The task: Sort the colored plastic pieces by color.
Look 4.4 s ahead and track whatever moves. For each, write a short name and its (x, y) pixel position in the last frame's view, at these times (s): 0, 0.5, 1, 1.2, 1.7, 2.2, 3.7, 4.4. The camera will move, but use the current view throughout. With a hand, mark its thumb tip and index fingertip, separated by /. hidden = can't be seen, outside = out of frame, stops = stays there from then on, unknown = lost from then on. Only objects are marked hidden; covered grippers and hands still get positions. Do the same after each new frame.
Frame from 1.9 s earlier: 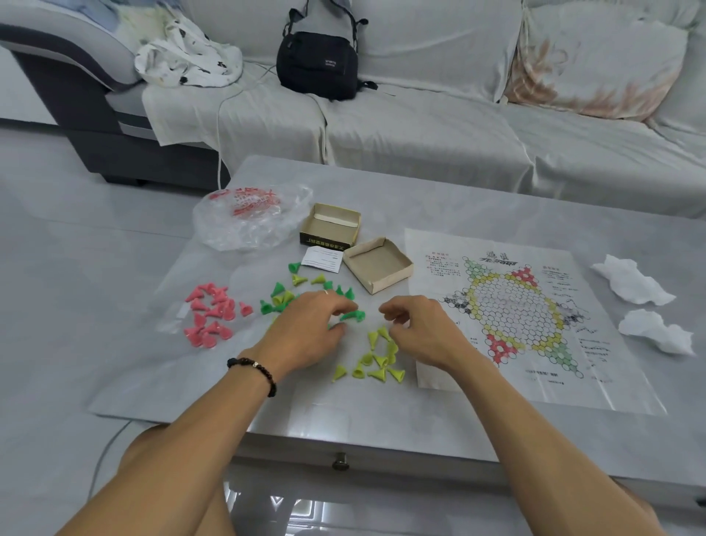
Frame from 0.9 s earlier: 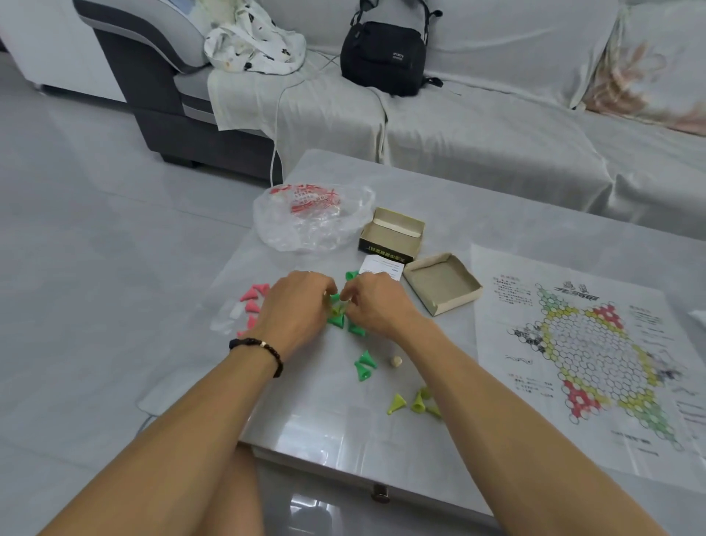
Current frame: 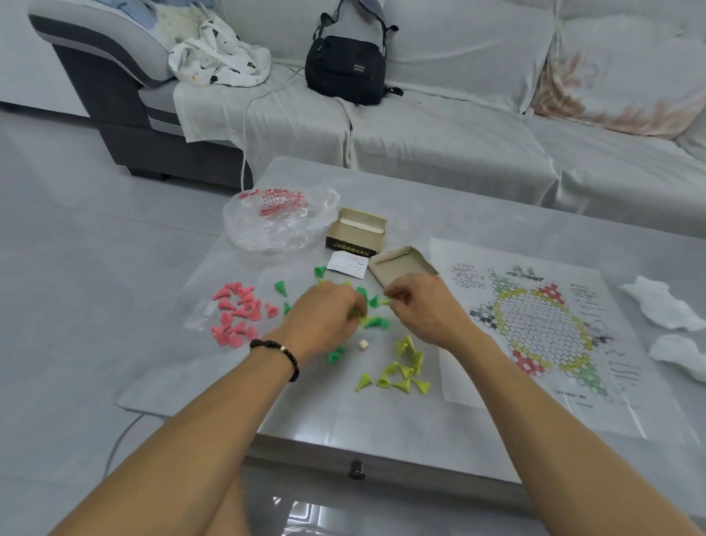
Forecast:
green plastic cone pieces: (355, 309) (355, 309) (355, 309) (355, 309) (355, 309) (355, 309) (334, 305) (324, 304)
left hand: (354, 311)/(366, 308) (383, 336)/(399, 326) (364, 315)/(375, 299) (331, 278)/(334, 262) (320, 275)/(325, 280) (368, 334)/(371, 327) (342, 320)/(335, 309) (288, 301)/(296, 287)
right hand: (397, 300)/(383, 294) (433, 344)/(417, 337) (418, 312)/(405, 303) (380, 287)/(370, 277) (352, 275)/(339, 270) (405, 326)/(392, 318) (359, 311)/(355, 304) (352, 328)/(341, 322)

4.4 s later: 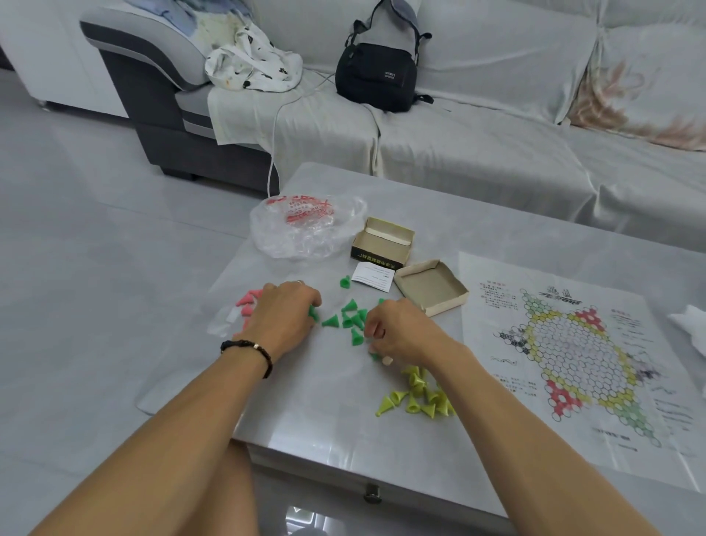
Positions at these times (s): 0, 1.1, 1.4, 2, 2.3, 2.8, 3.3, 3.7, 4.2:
pink plastic cone pieces: (249, 303) (249, 303) (249, 303) (265, 318) (269, 320) (277, 318) (273, 316) (275, 311) (287, 290)
green plastic cone pieces: (347, 317) (364, 323) (351, 318) (365, 321) stops
left hand: (311, 311)/(319, 298) (343, 317)/(365, 286) (303, 316)/(314, 275) (256, 330)/(261, 285) (253, 317)/(260, 304) (262, 313)/(250, 318) (255, 313)/(248, 321) (249, 305)/(254, 288) (270, 282)/(271, 291)
right hand: (375, 343)/(364, 337) (392, 317)/(372, 299) (367, 314)/(360, 293) (261, 331)/(271, 281) (262, 321)/(274, 308) (268, 316)/(284, 317) (281, 317)/(287, 322) (294, 294)/(290, 303) (309, 287)/(311, 300)

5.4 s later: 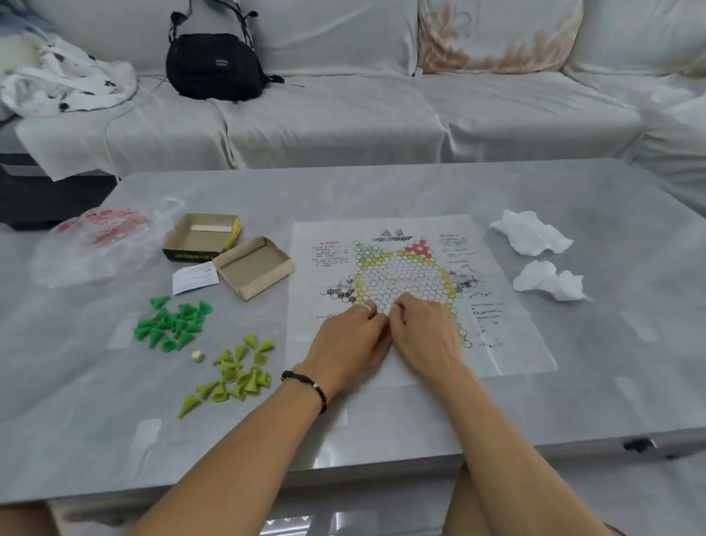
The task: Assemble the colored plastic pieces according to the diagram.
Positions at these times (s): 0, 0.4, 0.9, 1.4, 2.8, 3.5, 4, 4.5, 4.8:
pink plastic cone pieces: hidden (367, 338) (377, 336) (382, 337) stops
yellow-green plastic cone pieces: (235, 372) (235, 372) (235, 372) (235, 372) (238, 370) (236, 371) (235, 360) (237, 348) (237, 343)
left hand: (392, 330)/(380, 329) (376, 358)/(355, 308) (390, 363)/(367, 298) (391, 361)/(374, 296) (240, 397)/(226, 344) (229, 383)/(224, 348) (221, 365)/(215, 368) (218, 353)/(213, 359) (211, 363)/(206, 363)
right hand: (398, 301)/(401, 317) (384, 304)/(395, 327) (403, 306)/(399, 325) (420, 320)/(408, 296) (232, 393)/(245, 326) (234, 378)/(242, 348) (236, 362)/(253, 359) (234, 352)/(246, 345) (231, 342)/(252, 340)

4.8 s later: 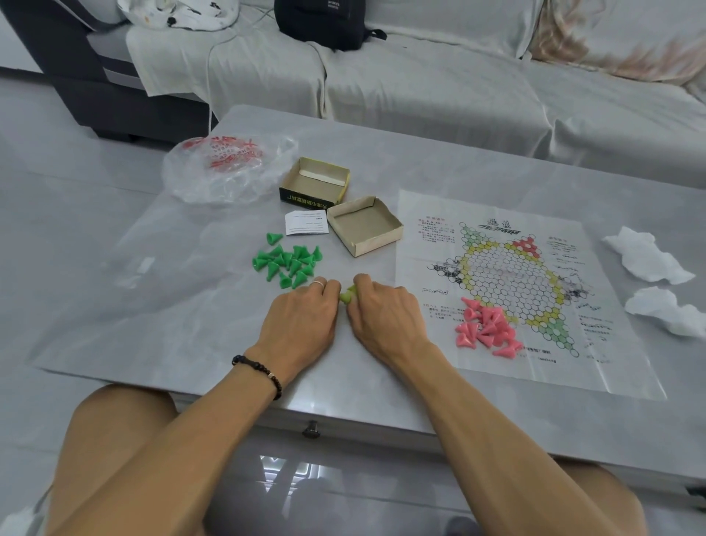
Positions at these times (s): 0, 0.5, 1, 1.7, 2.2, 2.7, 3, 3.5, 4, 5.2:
yellow-green plastic cone pieces: (347, 295) (366, 292) (373, 274) (556, 272) (570, 298) (569, 302) (569, 297) (564, 294) (574, 299) (585, 302)
left hand: (322, 308)/(322, 307) (346, 288)/(343, 287) (357, 251)/(359, 247) (555, 252)/(551, 254) (583, 276)/(567, 281) (552, 314)/(566, 265) (566, 299)/(588, 282) (554, 309)/(559, 269) (555, 298)/(574, 269) (343, 316)/(345, 306)
right hand: (348, 293)/(363, 296) (376, 280)/(381, 282) (407, 272)/(422, 286) (591, 279)/(592, 295) (601, 284)/(602, 308) (590, 321)/(612, 292) (583, 309)/(589, 290) (572, 313)/(591, 279) (587, 310)/(609, 271) (375, 303)/(362, 299)

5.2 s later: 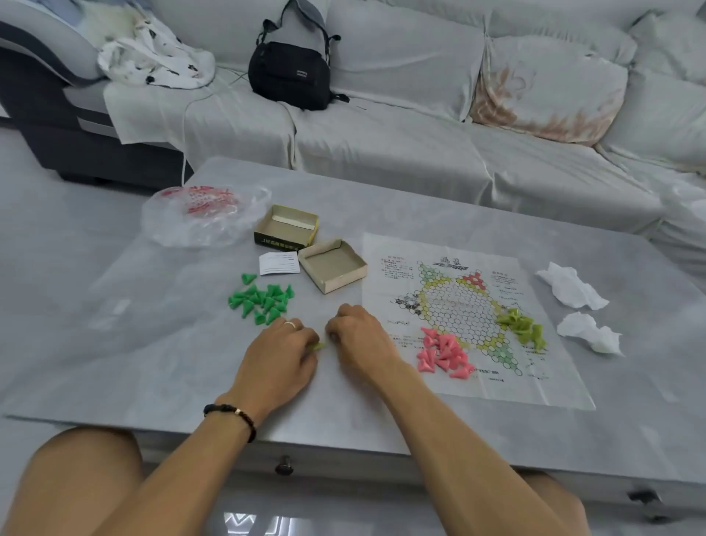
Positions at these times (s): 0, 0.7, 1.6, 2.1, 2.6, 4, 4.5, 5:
green plastic cone pieces: (261, 301) (261, 301) (261, 301) (261, 301) (266, 301) (269, 294) (262, 275) (411, 248)
left hand: (315, 349)/(316, 339) (508, 319)/(513, 314) (463, 324)/(450, 304) (288, 328)/(281, 301) (269, 312)/(261, 267) (260, 293)/(245, 301) (254, 257)/(252, 271) (405, 240)/(394, 254)
right hand: (344, 336)/(332, 332) (555, 317)/(540, 312) (493, 308)/(497, 285) (331, 316)/(333, 294) (270, 305)/(274, 277) (281, 297)/(291, 300) (292, 265)/(303, 286) (429, 238)/(437, 256)

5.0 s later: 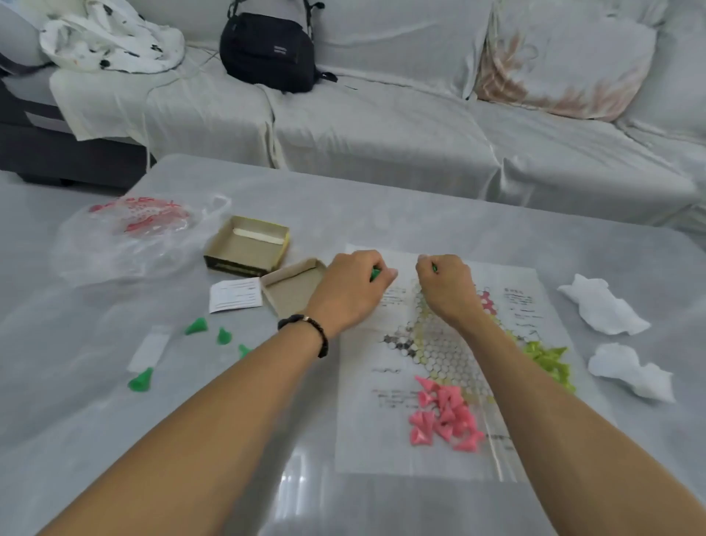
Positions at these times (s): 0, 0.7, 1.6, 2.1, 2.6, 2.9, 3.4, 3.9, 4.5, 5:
green plastic cone pieces: (403, 271) (421, 289) (417, 289) (417, 289) (417, 289) (417, 289) (417, 289) (425, 287) stops
left hand: (393, 265)/(379, 282) (428, 300)/(422, 256) (334, 341)/(329, 307) (177, 373)/(164, 318) (197, 325)/(180, 324) (193, 329)/(176, 335) (407, 299)/(393, 298) (432, 306)/(423, 282) (419, 297)/(419, 266) (409, 352)/(411, 314)
right hand: (425, 256)/(435, 282) (428, 257)/(437, 283) (366, 296)/(373, 274) (215, 356)/(226, 321) (224, 333)/(237, 333) (230, 337)/(238, 333) (429, 292)/(432, 295) (442, 291)/(440, 274) (440, 294)/(436, 272) (459, 334)/(451, 317)

